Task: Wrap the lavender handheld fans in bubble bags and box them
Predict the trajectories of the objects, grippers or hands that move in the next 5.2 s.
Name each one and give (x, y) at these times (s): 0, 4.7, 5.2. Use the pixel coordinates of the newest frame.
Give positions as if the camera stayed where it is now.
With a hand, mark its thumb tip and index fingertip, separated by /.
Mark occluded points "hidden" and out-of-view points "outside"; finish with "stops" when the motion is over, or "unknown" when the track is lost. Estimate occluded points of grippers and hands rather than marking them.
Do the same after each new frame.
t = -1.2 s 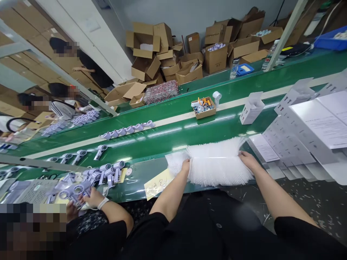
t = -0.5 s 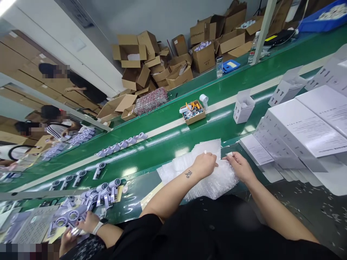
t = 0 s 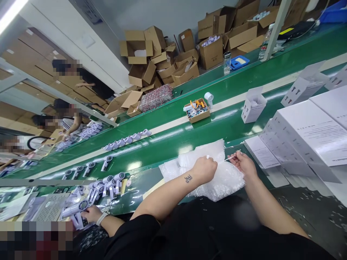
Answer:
stack of bubble bags: (213, 173) (195, 168) (195, 168)
left hand: (211, 169)/(212, 168) (239, 181)/(243, 174) (220, 184)/(227, 183)

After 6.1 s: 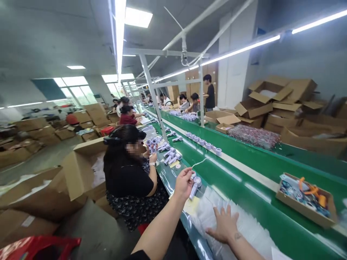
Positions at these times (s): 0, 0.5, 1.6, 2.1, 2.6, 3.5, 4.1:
lavender handheld fan: (196, 186) (196, 186) (196, 186) (196, 186) (203, 200) (230, 259) (241, 244)
right hand: (208, 230)/(214, 208) (209, 243)/(210, 223) (206, 235)/(207, 220) (203, 226)/(205, 213) outside/(202, 256) (228, 251)/(227, 245) (238, 233)/(232, 226)

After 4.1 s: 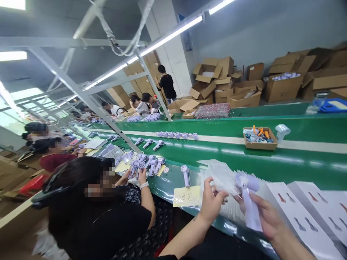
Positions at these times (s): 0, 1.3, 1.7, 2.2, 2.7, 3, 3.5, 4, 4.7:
lavender handheld fan: (248, 198) (301, 229) (318, 249) (304, 254) (294, 254) (271, 233) (293, 244) (282, 245) outside
clear bubble bag: (220, 177) (245, 182) (246, 190) (247, 198) (245, 200) (245, 201) (254, 198) (263, 191) (268, 205)
left hand: (225, 191)/(214, 179) (232, 173)/(231, 173) (247, 195)/(244, 190) (249, 203)/(249, 201) (240, 203)/(243, 202) (252, 212)/(252, 213) (252, 203)/(251, 199) (261, 201)/(261, 204) (251, 219)/(257, 224)
right hand: (246, 192)/(238, 190) (308, 226)/(293, 209) (323, 243)/(317, 234) (306, 246)/(301, 239) (294, 246)/(290, 235) (272, 230)/(261, 212) (297, 241)/(284, 224) (282, 233)/(277, 217) (285, 245)/(286, 232)

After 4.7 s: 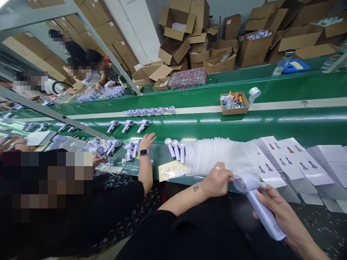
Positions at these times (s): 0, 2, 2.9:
lavender handheld fan: (259, 204) (236, 224) (217, 186)
clear bubble bag: (243, 165) (217, 191) (216, 186)
left hand: (230, 179)/(234, 182) (229, 205)/(228, 206) (213, 169)/(212, 168)
right hand: (256, 193)/(255, 181) (236, 210)/(241, 220) unknown

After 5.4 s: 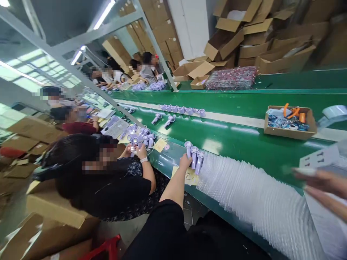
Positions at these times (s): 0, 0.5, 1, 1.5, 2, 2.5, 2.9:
lavender handheld fan: (188, 150) (221, 173) hidden outside outside outside outside
clear bubble bag: hidden hidden outside outside (333, 259) (308, 227) (322, 253)
left hand: (192, 158)/(190, 156) (213, 186)/(215, 183) outside outside (310, 246)/(316, 247) (290, 235)/(295, 238) (299, 251)/(306, 254)

